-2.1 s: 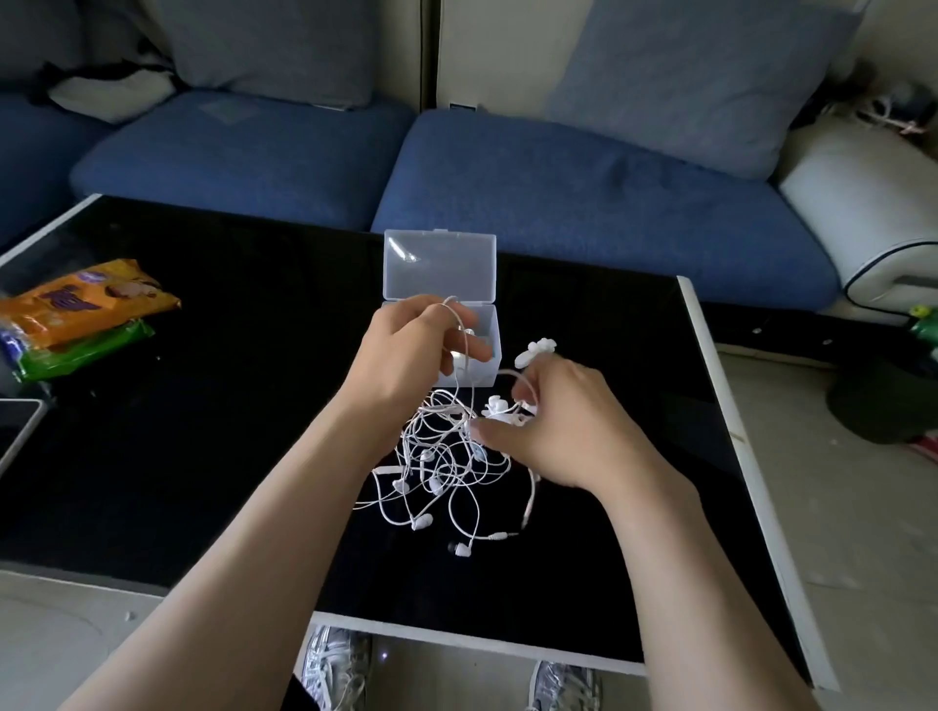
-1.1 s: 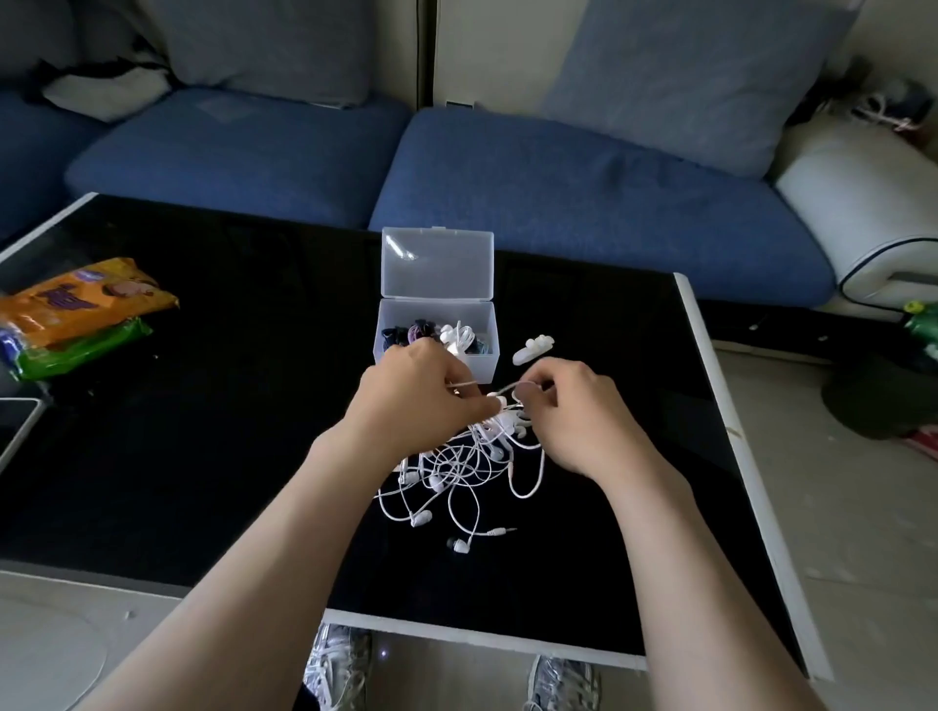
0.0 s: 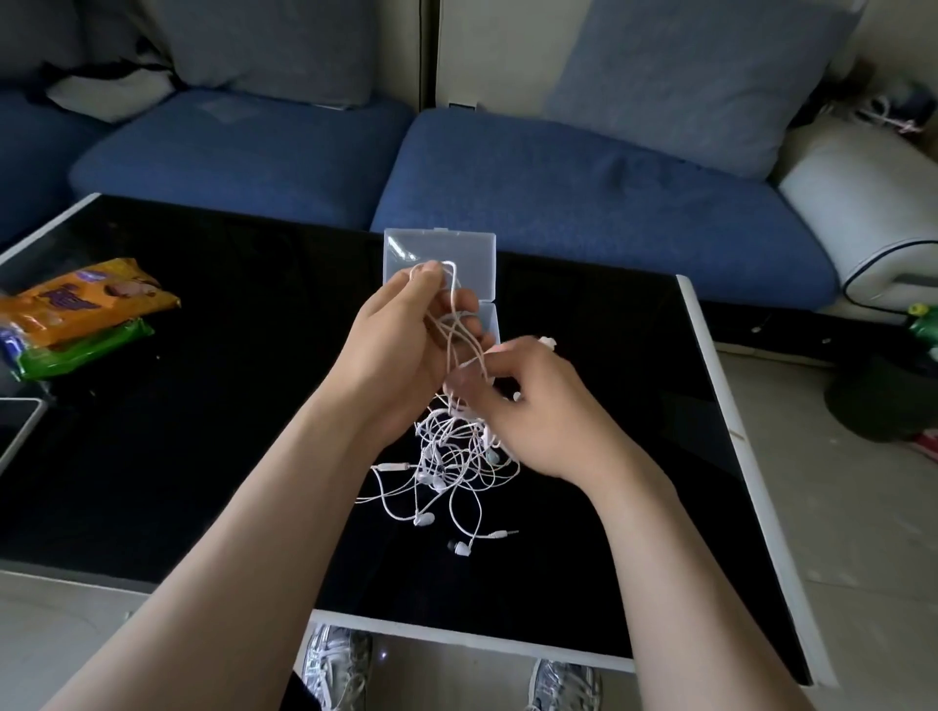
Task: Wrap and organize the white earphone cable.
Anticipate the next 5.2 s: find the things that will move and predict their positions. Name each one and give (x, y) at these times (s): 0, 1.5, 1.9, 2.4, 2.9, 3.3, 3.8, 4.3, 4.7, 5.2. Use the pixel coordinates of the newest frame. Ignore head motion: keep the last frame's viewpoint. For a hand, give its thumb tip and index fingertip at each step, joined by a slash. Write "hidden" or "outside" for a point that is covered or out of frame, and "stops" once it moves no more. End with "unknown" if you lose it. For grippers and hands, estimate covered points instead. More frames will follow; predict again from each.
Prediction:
white wired earphones: hidden hidden hidden hidden hidden hidden hidden hidden (579, 426) (503, 544)
tangled bundle of white earphones: (454, 440) (436, 464) (426, 459) (429, 451) (446, 450) (452, 439) (443, 457) (453, 477) (452, 458) (459, 497)
left hand: (437, 268)/(453, 282) (390, 412)/(384, 458) (415, 472)/(371, 473) (399, 465)/(387, 439) (419, 439)/(419, 452) (420, 405)/(423, 408) (390, 399)/(423, 372) (458, 420)/(450, 442) (422, 412)/(434, 407) (464, 437)/(469, 446)
right hand: (445, 369)/(453, 397) (498, 462)/(495, 487) (457, 442)/(475, 469) (462, 427)/(453, 431) (487, 389)/(463, 394) (488, 385)/(484, 405) (474, 426)/(464, 451) (464, 406)/(458, 423) (694, 361)/(670, 362) (500, 427)/(479, 405)

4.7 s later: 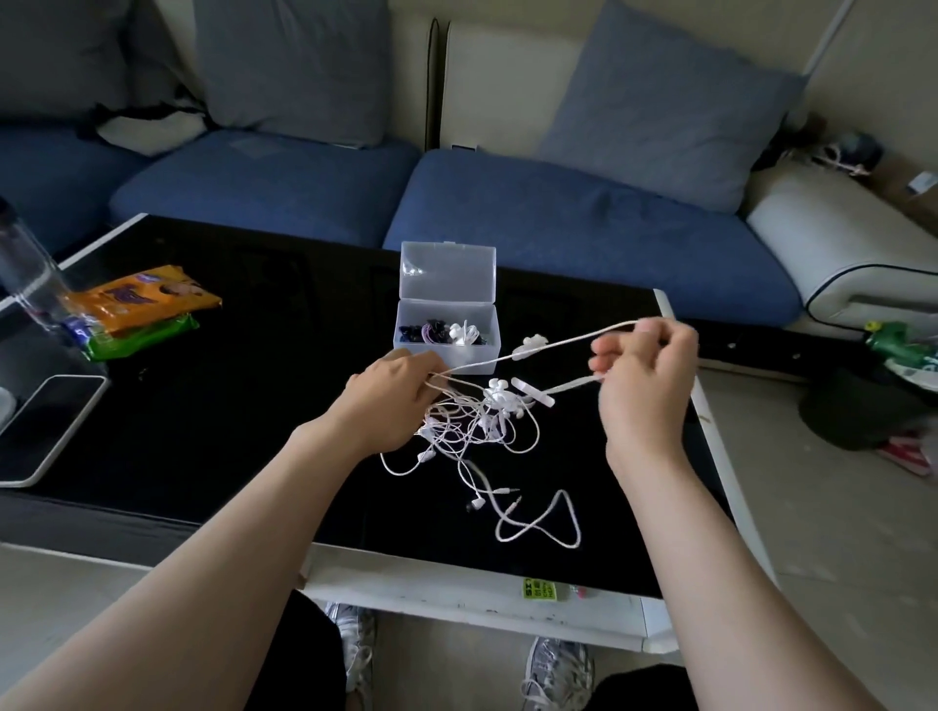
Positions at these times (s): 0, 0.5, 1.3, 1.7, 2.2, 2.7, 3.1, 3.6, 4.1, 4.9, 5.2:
white wired earphones: (564, 384) (504, 480) (525, 488) (506, 497) (529, 470) (553, 446) (542, 535) (536, 535) (528, 523) (551, 430) (565, 450)
tangled bundle of white earphones: (462, 418) (469, 442) (475, 439) (465, 447) (473, 443) (459, 438) (457, 440) (447, 437) (449, 438) (458, 431) (487, 452)
left hand: (438, 378)/(447, 378) (473, 394)/(476, 405) (463, 405)/(463, 421) (469, 408)/(467, 422) (468, 445)/(472, 444) (404, 444)/(441, 460) (404, 438)/(407, 450) (457, 516)/(453, 497) (442, 506)/(420, 483) (417, 380)/(398, 421) (425, 409)/(416, 377)
right hand: (650, 327)/(632, 329) (502, 382)/(485, 367) (567, 451)/(580, 444) (469, 433)/(489, 427) (496, 390)/(486, 409) (662, 349)/(645, 341) (602, 403)/(589, 420) (510, 493)/(514, 494) (525, 490)/(515, 501) (635, 347)/(609, 354) (605, 335)/(579, 352)

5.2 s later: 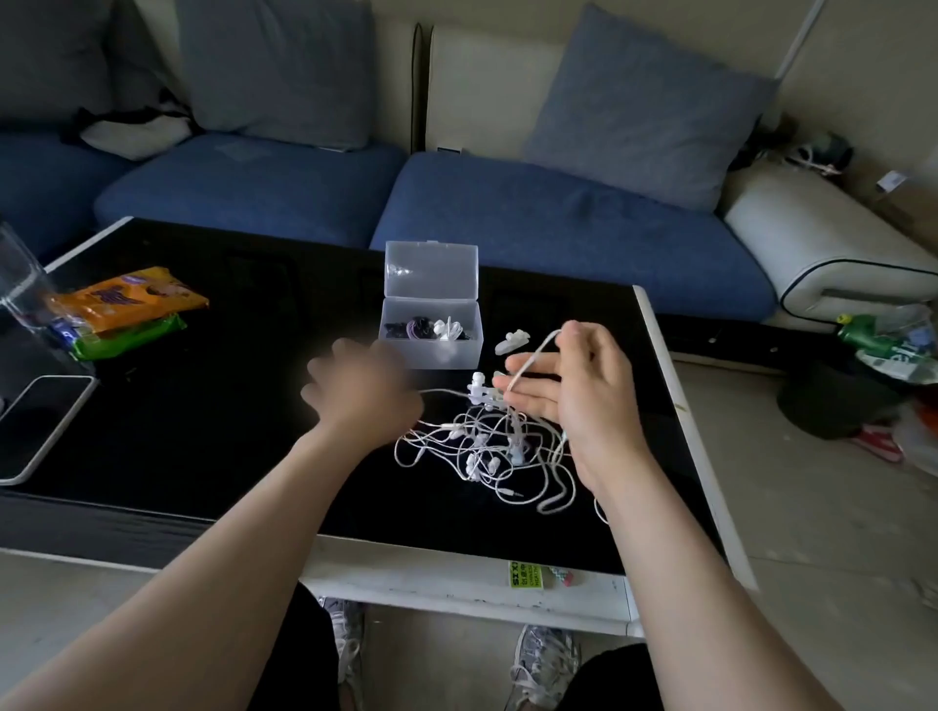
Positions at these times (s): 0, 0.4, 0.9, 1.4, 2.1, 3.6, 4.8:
white wired earphones: (539, 432) (525, 427) (494, 434) (474, 448) (475, 441) (489, 439) (477, 434)
tangled bundle of white earphones: (469, 440) (461, 454) (423, 445) (415, 457) (391, 441) (413, 453) (415, 441)
left hand: (408, 400)/(400, 370) (500, 415)/(472, 426) (446, 386)/(447, 383) (457, 435)/(445, 417) (431, 381)/(425, 366) (429, 395)/(451, 389) (452, 407)/(438, 355)
right hand: (574, 323)/(551, 339) (589, 301)/(563, 324) (511, 378)/(531, 340) (465, 410)/(460, 428) (503, 425)/(498, 441) (499, 349)/(485, 353) (491, 343)/(477, 352)

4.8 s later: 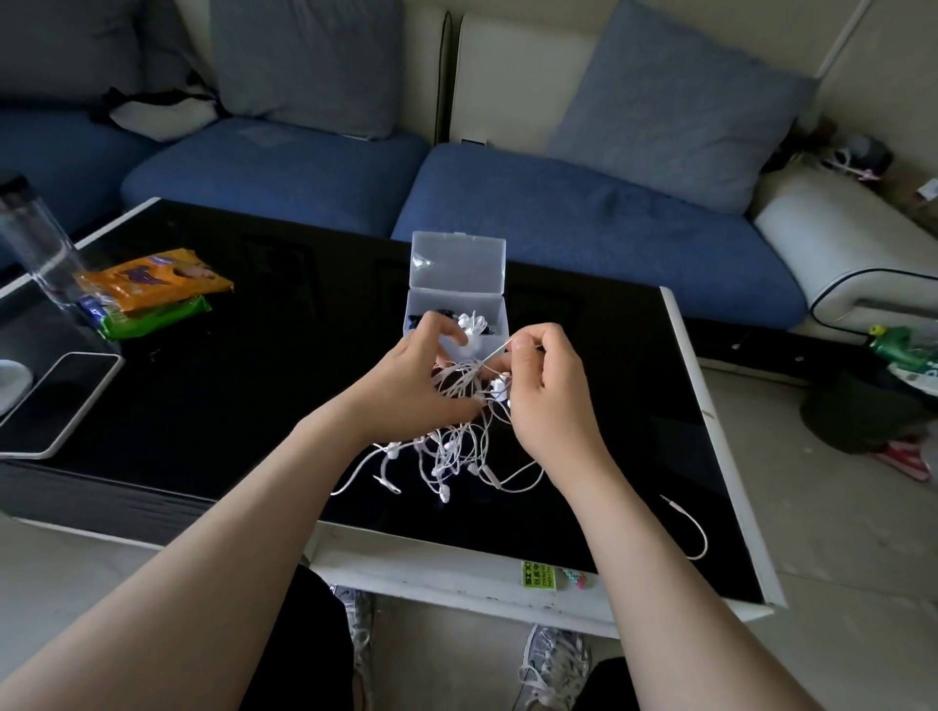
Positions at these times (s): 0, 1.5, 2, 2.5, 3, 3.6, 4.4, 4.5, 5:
white wired earphones: (506, 432) (508, 425) (505, 417) (500, 428) (509, 452) (522, 452) (519, 451) (516, 450) (502, 436)
tangled bundle of white earphones: (448, 437) (455, 439) (450, 421) (417, 420) (341, 394) (373, 372) stops
left hand: (482, 403)/(468, 349) (469, 382)/(475, 393) (456, 387)/(468, 355) (386, 365)/(431, 348) (417, 389)/(432, 354) (522, 398)/(508, 414) (502, 361)/(519, 383) (503, 362)/(522, 372) (457, 387)/(498, 385)
right hand: (525, 340)/(510, 348) (537, 344)/(527, 347) (527, 352)/(513, 358) (533, 351)/(525, 351) (512, 368)/(498, 376) (527, 371)/(520, 376) (555, 378)/(544, 398) (545, 397)/(533, 421) (479, 428)/(481, 467)

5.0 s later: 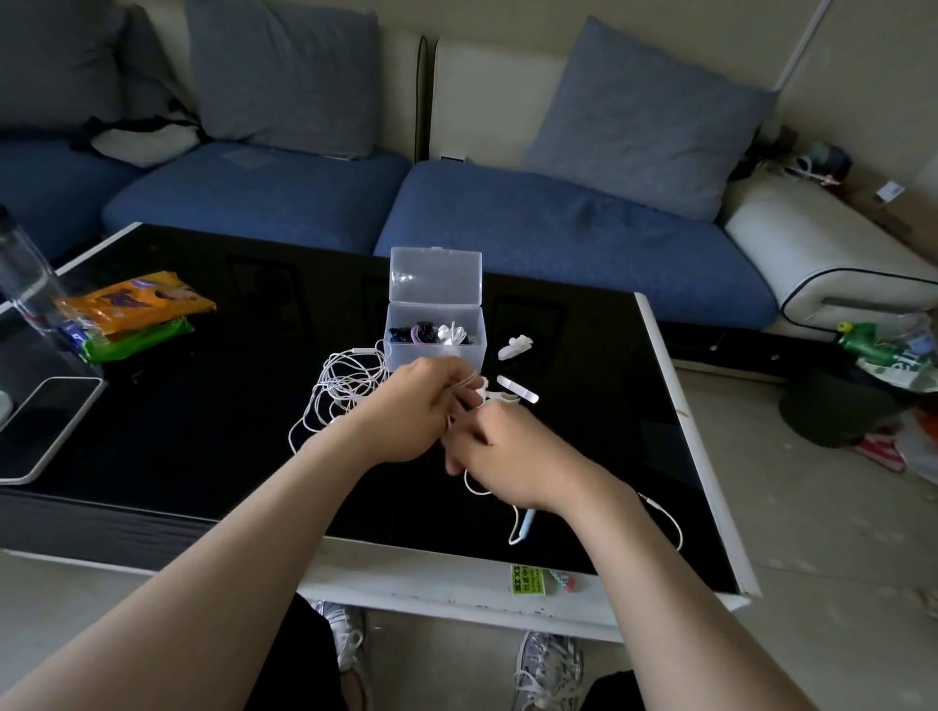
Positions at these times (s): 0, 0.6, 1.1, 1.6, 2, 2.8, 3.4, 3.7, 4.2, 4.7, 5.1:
white wired earphones: (478, 440) (491, 437) (464, 407) (496, 434) (491, 415) (494, 395) (479, 384) (471, 387) (455, 392) (486, 391) (477, 394)
left hand: (434, 395)/(473, 391) (483, 385)/(507, 398) (456, 368)/(471, 360) (454, 409)/(474, 426) (492, 380)/(507, 388) (473, 399)/(491, 410) (474, 368)/(503, 372) (479, 359)/(498, 376) (455, 359)/(476, 371) (472, 400)/(495, 405) (443, 424)/(486, 408)
right hand: (454, 432)/(457, 470) (520, 367)/(512, 379) (462, 417)/(449, 442) (523, 394)/(506, 396) (514, 372)/(506, 402) (490, 409)/(492, 431) (500, 404)/(486, 433) (486, 420)/(478, 446) (465, 440)/(458, 468) (512, 363)/(503, 389) (506, 367)/(503, 384)

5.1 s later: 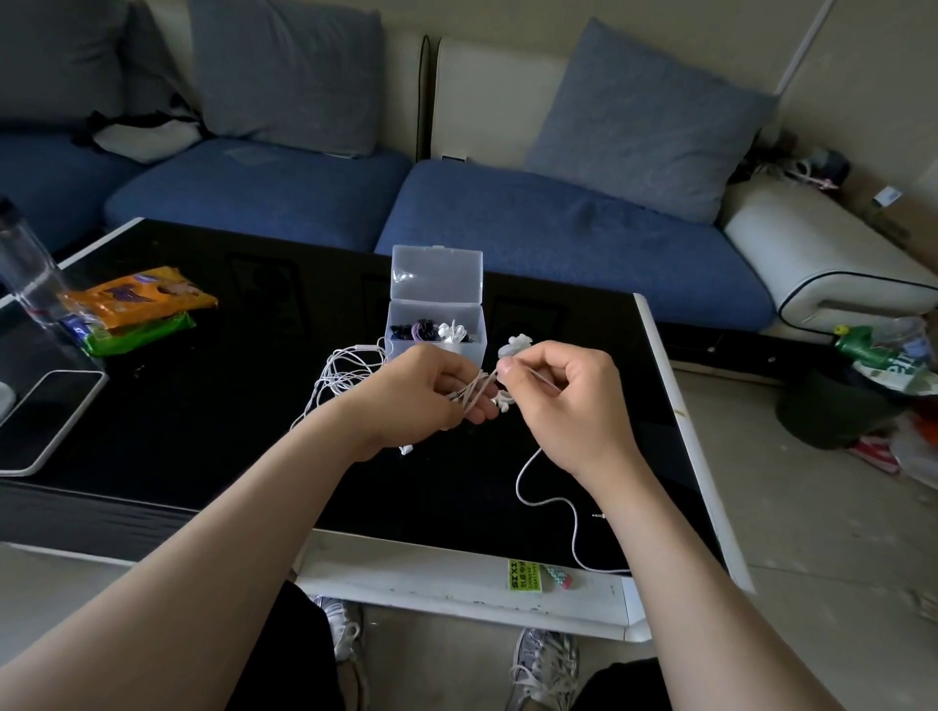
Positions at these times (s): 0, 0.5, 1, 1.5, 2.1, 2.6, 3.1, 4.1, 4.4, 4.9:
left hand: (444, 420)/(487, 404) (482, 390)/(512, 379) (459, 416)/(485, 407) (488, 404)/(515, 394) (453, 399)/(481, 384) (479, 388)/(523, 385) (455, 391)/(483, 400) (453, 389)/(482, 403) (479, 387)/(494, 414) (484, 349)/(501, 374)
right hand: (507, 364)/(504, 381) (507, 367)/(498, 412) (491, 382)/(482, 412) (531, 352)/(522, 381) (484, 394)/(471, 418) (532, 355)/(520, 365) (486, 390)/(478, 423) (489, 388)/(479, 416) (504, 368)/(507, 377) (506, 358)/(484, 352)

